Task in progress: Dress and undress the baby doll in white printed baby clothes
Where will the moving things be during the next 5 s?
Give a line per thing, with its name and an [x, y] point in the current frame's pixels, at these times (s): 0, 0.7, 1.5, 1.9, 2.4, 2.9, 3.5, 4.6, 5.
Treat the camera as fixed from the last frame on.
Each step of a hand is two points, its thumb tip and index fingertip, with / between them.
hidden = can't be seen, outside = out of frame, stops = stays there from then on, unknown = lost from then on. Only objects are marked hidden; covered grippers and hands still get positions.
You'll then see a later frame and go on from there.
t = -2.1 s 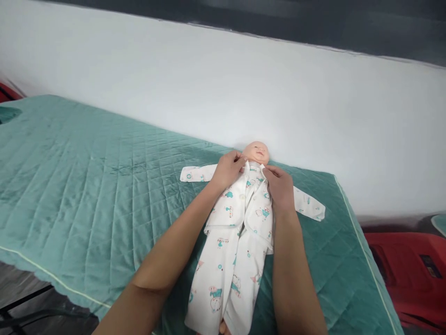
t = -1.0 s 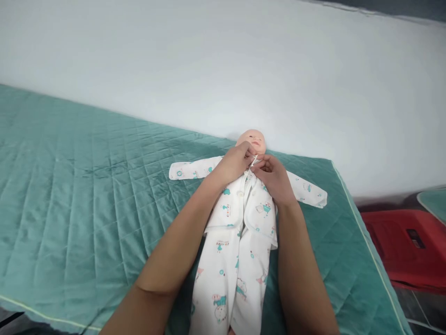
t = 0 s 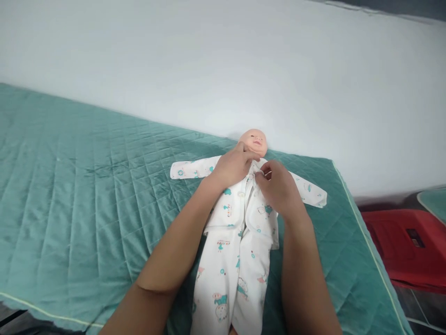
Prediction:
left hand: [250, 160]/[260, 161] [249, 160]/[258, 157] [248, 159]/[253, 157] [247, 157]/[258, 156] [245, 163]/[255, 161] [247, 181]/[249, 179] [254, 180]/[255, 183] [252, 180]/[258, 172] [251, 184]/[253, 179]
right hand: [259, 174]/[261, 175] [266, 184]/[269, 189] [252, 167]/[248, 165] [253, 168]/[249, 162] [254, 178]/[264, 165] [262, 192]/[262, 192] [256, 186]/[259, 184] [253, 193]/[253, 179] [252, 196]/[254, 174]

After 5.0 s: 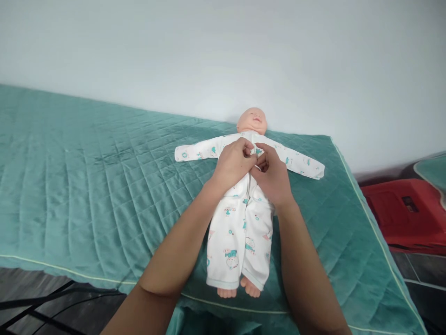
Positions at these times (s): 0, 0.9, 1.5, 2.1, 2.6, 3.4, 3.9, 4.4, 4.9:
left hand: [251, 156]/[253, 152] [248, 155]/[254, 150] [247, 153]/[249, 147] [243, 157]/[245, 164] [248, 172]/[245, 175] [248, 170]/[245, 172] [249, 169]/[244, 170] [258, 174]/[254, 174] [257, 173]/[250, 174]
right hand: [253, 167]/[254, 147] [250, 166]/[253, 147] [257, 159]/[256, 153] [252, 168]/[258, 166] [257, 171]/[264, 180] [250, 182]/[258, 181] [252, 173]/[255, 178] [256, 165]/[259, 177] [256, 165]/[256, 180]

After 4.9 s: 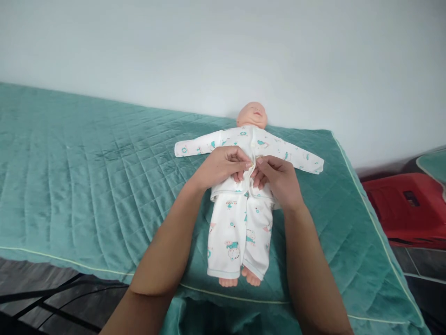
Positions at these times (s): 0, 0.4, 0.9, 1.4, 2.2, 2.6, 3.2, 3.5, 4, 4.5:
left hand: [256, 165]/[249, 167] [253, 171]/[251, 168] [244, 172]/[248, 162] [245, 169]/[243, 164] [247, 158]/[254, 146] [237, 148]/[243, 137] [184, 157]/[176, 141] [180, 157]/[180, 141] [171, 154]/[174, 143] [167, 154]/[168, 144]
right hand: [255, 158]/[255, 173] [260, 155]/[258, 166] [255, 159]/[257, 164] [278, 152]/[280, 146] [253, 162]/[253, 143] [264, 152]/[262, 138] [307, 174]/[315, 161] [313, 179]/[322, 166] stops

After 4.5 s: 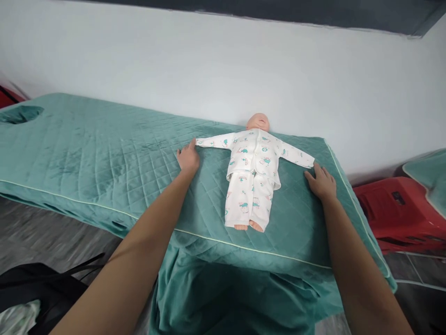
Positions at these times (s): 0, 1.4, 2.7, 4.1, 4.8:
left hand: [194, 147]/[194, 140] [226, 181]/[232, 167] [234, 232]/[237, 224] [254, 229]/[256, 227] [237, 234]/[246, 231]
right hand: [305, 172]/[314, 163] [264, 184]/[259, 168] [264, 239]/[254, 226] [272, 239]/[269, 238] [276, 216]/[275, 214]

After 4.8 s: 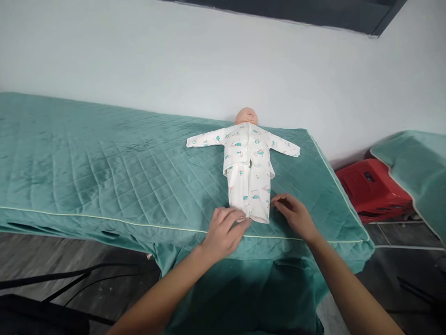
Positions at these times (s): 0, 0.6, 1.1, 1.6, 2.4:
baby doll: [246, 116] [246, 112] [245, 107] [246, 110] [247, 111]
white printed baby shirt: [248, 146] [246, 144] [244, 137] stops
left hand: [241, 222]/[249, 218] [232, 139]/[236, 141] [231, 133]/[232, 134] [226, 133]/[230, 133] [196, 136]/[189, 129]
right hand: [274, 201]/[272, 201] [261, 141]/[261, 146] [261, 137]/[259, 141] [267, 136]/[262, 137] [291, 143]/[305, 133]

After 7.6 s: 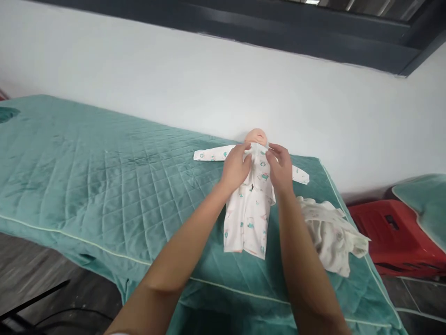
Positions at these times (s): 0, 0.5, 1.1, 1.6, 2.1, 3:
left hand: [248, 157]/[253, 148] [250, 151]/[255, 149] [252, 151]/[257, 146] [252, 152]/[261, 147] [251, 153]/[262, 147] [253, 150]/[255, 150]
right hand: [266, 153]/[268, 146] [254, 153]/[256, 147] [254, 152]/[254, 148] [253, 152]/[257, 145] [253, 151]/[256, 145] [257, 155]/[257, 156]

